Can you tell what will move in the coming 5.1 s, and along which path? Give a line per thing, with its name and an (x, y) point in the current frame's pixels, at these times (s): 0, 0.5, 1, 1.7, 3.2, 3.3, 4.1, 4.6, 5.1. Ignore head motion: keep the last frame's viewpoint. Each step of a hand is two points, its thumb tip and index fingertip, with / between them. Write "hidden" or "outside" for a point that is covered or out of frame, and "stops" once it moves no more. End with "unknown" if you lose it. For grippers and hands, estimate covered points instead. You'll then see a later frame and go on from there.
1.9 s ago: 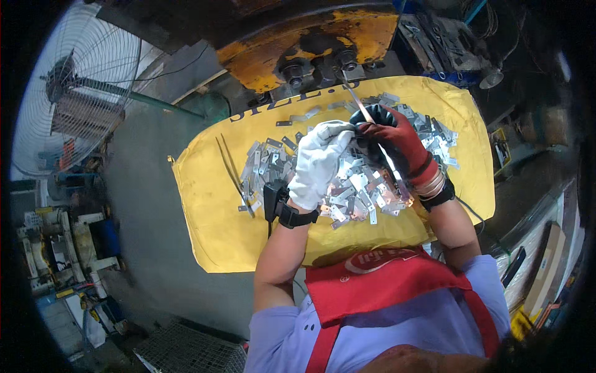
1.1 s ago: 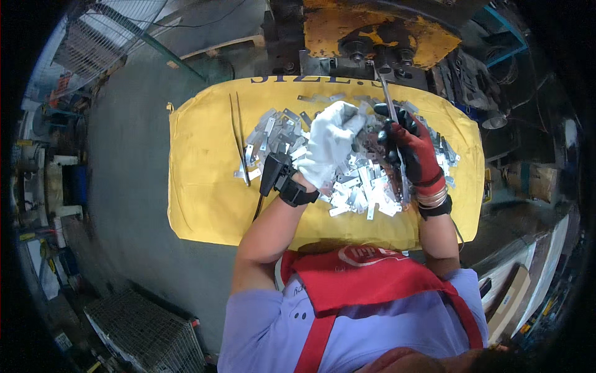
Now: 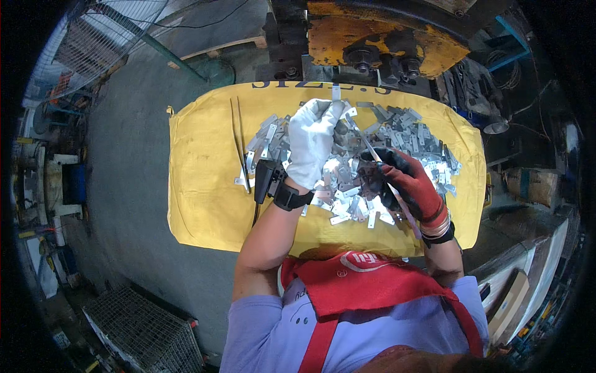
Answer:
long metal tweezers: (383, 171) (392, 143) (401, 130) (417, 136) (432, 212) (432, 217) (407, 131) (394, 134) (395, 150)
first handful of small metal plates: (336, 99) (317, 96) (323, 97) (320, 100) hidden hidden (336, 93) (332, 95) (337, 98)
small flat metal plate: (349, 113) (360, 75) (358, 71) hidden hidden hidden hidden hidden hidden
left hand: (338, 105)/(343, 111) (321, 97)/(327, 106) (328, 101)/(333, 108) (323, 105)/(330, 111) (364, 129)/(365, 106) (349, 121)/(348, 105) (338, 99)/(344, 98) (325, 97)/(330, 103) (329, 100)/(333, 104)
right hand: (386, 170)/(372, 157) (389, 119)/(376, 116) (390, 99)/(375, 99) (428, 120)/(400, 116) (427, 207)/(427, 181) (449, 189)/(426, 175) (399, 111)/(386, 108) (391, 120)/(373, 117) (391, 132)/(379, 124)

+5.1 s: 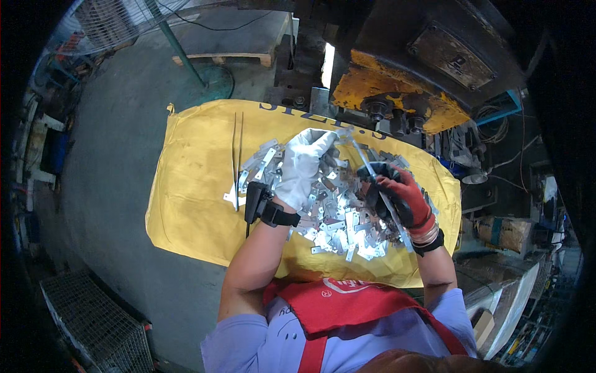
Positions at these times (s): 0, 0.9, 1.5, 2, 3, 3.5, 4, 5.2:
long metal tweezers: (382, 191) (386, 176) (385, 170) (372, 183) (376, 167) (388, 187) (386, 164) (425, 189)
first handful of small metal plates: (337, 135) (329, 135) (333, 137) (328, 131) (330, 133) (319, 127) (311, 124) hidden
left hand: (329, 136)/(332, 140) (329, 136)/(334, 133) (328, 138)/(334, 137) (322, 131)/(326, 137) (324, 131)/(330, 134) (314, 127)/(320, 129) (304, 125)/(311, 127) (323, 186)/(319, 173)
right hand: (381, 175)/(370, 166) (398, 158)/(372, 155) (387, 146)/(371, 144) (378, 171)/(360, 164) (385, 144)/(364, 142) (393, 166)/(374, 159) (394, 130)/(368, 126) (435, 178)/(419, 165)

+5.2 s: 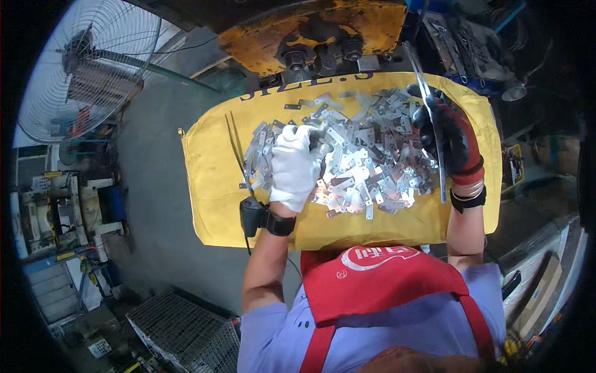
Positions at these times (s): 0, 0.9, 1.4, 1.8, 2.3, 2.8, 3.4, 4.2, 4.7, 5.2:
long metal tweezers: (433, 119) (433, 120) (414, 126) (388, 141) (367, 152) (379, 122) (368, 121) (389, 129) (397, 134) (392, 146)
left hand: (325, 148)/(316, 137) (318, 111)/(312, 103) (325, 122)/(318, 116) (306, 108)/(303, 107) (305, 107)/(309, 108) (310, 112)/(313, 103) (315, 113)/(316, 108) (317, 113)/(322, 108) (323, 114)/(329, 106) (317, 112)/(323, 104)
right hand: (439, 102)/(417, 93) (437, 102)/(417, 92) (418, 106)/(397, 102) (391, 131)/(376, 126) (366, 151)/(357, 142) (366, 97)/(355, 97) (358, 89)/(344, 90) (396, 111)/(373, 108) (405, 119)/(382, 112) (399, 134)/(379, 127)

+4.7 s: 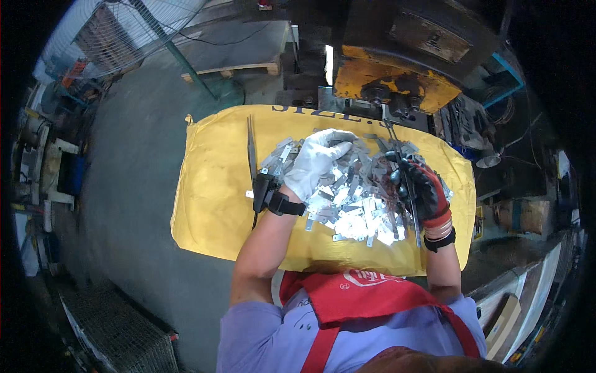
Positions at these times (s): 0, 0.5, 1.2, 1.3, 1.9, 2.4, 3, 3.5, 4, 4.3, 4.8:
long metal tweezers: (406, 177) (402, 186) (397, 214) (401, 211) (406, 184) (395, 161) (377, 188) (389, 173) (387, 158) (396, 168) (400, 176)
second handful of small metal plates: (353, 141) (350, 140) (349, 130) (345, 130) (335, 127) stops
small flat metal plate: hidden hidden hidden hidden hidden (342, 123) (343, 124) (367, 109) (365, 102) hidden hidden
left hand: (351, 146)/(355, 141) (344, 143)/(349, 138) (343, 130)/(347, 128) (340, 131)/(344, 128) (332, 127)/(335, 125) (334, 126)/(337, 126) stops
right hand: (416, 166)/(397, 157) (411, 177)/(393, 168) (405, 204)/(391, 192) (403, 205)/(395, 190) (404, 167)/(391, 159) (386, 130)/(375, 130) (378, 175)/(368, 172) (382, 156)/(372, 147) (385, 137)/(370, 131) (401, 148)/(380, 144) (404, 164)/(386, 155)

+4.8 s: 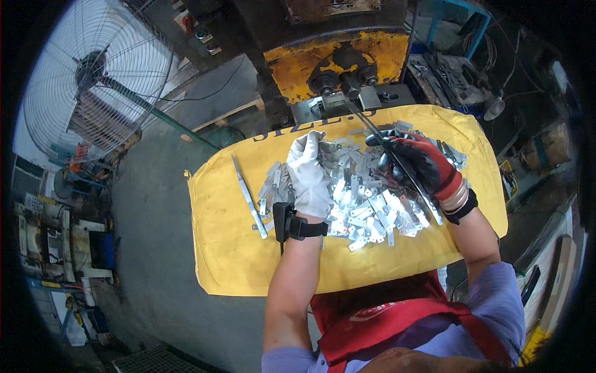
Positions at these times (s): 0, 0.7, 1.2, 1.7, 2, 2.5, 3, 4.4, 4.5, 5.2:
long metal tweezers: (399, 160) (407, 159) (400, 161) (390, 140) (418, 162) (421, 160) (420, 164) (395, 180) (395, 180) (372, 154)
second handful of small metal plates: (319, 135) (316, 138) (316, 137) (316, 137) (328, 144) (342, 150) (334, 142) (342, 139) (341, 139) (336, 140)
small flat metal plate: hidden hidden hidden hidden hidden hidden (337, 141) (347, 131) (347, 132) (336, 101)
left hand: (313, 135)/(321, 138) (308, 136)/(316, 138) (308, 136)/(317, 139) (309, 135)/(316, 136) (328, 144)/(324, 138) (347, 159)/(338, 146) (334, 146)/(327, 143) (344, 142)/(344, 146) (344, 141)/(343, 145) (331, 137)/(331, 139)
right hand: (397, 145)/(376, 144) (409, 144)/(389, 140) (391, 147)/(375, 143) (368, 112)/(354, 117) (410, 140)/(391, 136) (421, 144)/(403, 136) (418, 144)/(401, 141) (393, 173)/(383, 167) (394, 173)/(384, 168) (360, 127)/(351, 132)

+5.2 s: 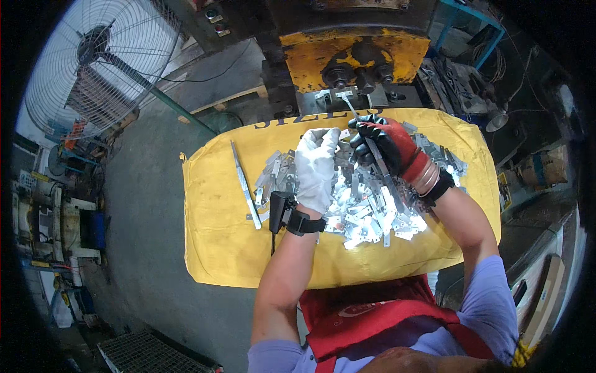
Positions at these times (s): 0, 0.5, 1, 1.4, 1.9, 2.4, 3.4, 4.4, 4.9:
long metal tweezers: (375, 152) (385, 151) (397, 164) (390, 149) (389, 154) (384, 177) (380, 150) (394, 153) (393, 153)
second handful of small metal plates: (340, 134) (338, 134) (339, 135) (344, 134) (332, 129) (325, 126) (326, 126) (328, 129) hidden
small flat metal plate: hidden (340, 133) (342, 134) (347, 133) (335, 126) (330, 123) (343, 94) hidden hidden
left hand: (336, 130)/(335, 133) (334, 129)/(333, 133) (334, 135)/(335, 135) (341, 136)/(339, 133) (326, 130)/(329, 131) (319, 127)/(323, 128) (322, 127)/(327, 128) (326, 132)/(327, 128) (333, 135)/(335, 130)
right hand: (366, 124)/(355, 127) (389, 132)/(367, 131) (393, 136)/(375, 137) (377, 123)/(362, 128) (379, 129)/(364, 134) (376, 162)/(367, 160) (373, 124)/(357, 124) (383, 125)/(365, 129) (399, 131)/(378, 129)

